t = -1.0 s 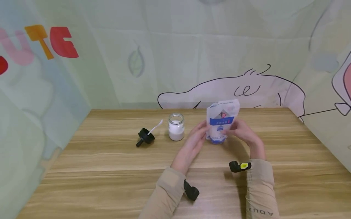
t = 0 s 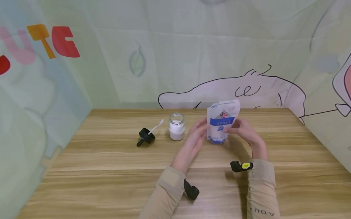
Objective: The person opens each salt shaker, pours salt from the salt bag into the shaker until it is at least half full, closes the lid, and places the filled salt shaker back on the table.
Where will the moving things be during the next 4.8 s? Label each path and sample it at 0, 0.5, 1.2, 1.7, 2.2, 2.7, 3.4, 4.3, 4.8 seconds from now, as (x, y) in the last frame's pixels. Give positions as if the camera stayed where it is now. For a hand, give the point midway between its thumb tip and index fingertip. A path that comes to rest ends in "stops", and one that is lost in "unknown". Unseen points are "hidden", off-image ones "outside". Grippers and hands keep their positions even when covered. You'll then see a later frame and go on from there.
left hand: (202, 121) (200, 118) (199, 116) (197, 113) (194, 109) (192, 107) (185, 103) (170, 99) (162, 98)
right hand: (217, 124) (217, 122) (221, 112) (225, 108) (230, 104) (231, 101) (227, 100) (222, 99) (216, 100)

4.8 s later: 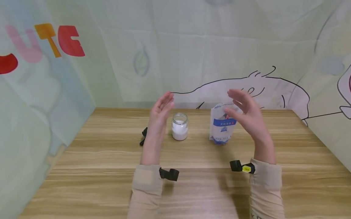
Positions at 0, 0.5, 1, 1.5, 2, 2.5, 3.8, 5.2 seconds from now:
left hand: (165, 98) (161, 97) (156, 98) (150, 98) (145, 99) (143, 103) (143, 113) unknown

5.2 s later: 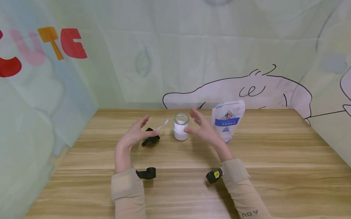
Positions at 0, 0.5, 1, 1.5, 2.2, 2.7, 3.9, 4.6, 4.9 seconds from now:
black shaker lid with white spoon: (152, 136) (152, 136) (152, 136) (152, 135) (152, 134) (152, 134) (152, 129) (152, 126) (153, 125)
right hand: (181, 118) (178, 121) (177, 122) stops

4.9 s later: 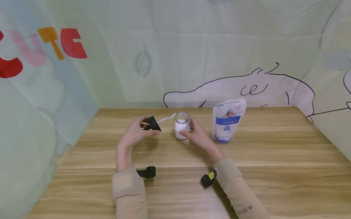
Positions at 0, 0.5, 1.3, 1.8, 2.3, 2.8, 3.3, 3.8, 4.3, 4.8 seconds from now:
black shaker lid with white spoon: (154, 124) (155, 122) (157, 118) (160, 116) (164, 114) (168, 112) (173, 112) stops
left hand: (150, 124) (150, 122) (153, 119) (156, 116) (159, 113) (162, 112) (167, 110) (168, 111) (168, 112) (170, 114)

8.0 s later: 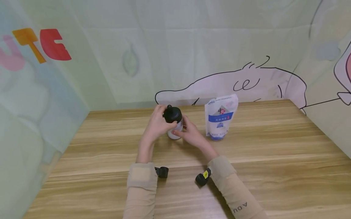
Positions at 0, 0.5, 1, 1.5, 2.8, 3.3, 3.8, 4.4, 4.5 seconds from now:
right hand: (168, 122) (168, 122) (170, 122) (173, 120) (170, 112) (166, 112) stops

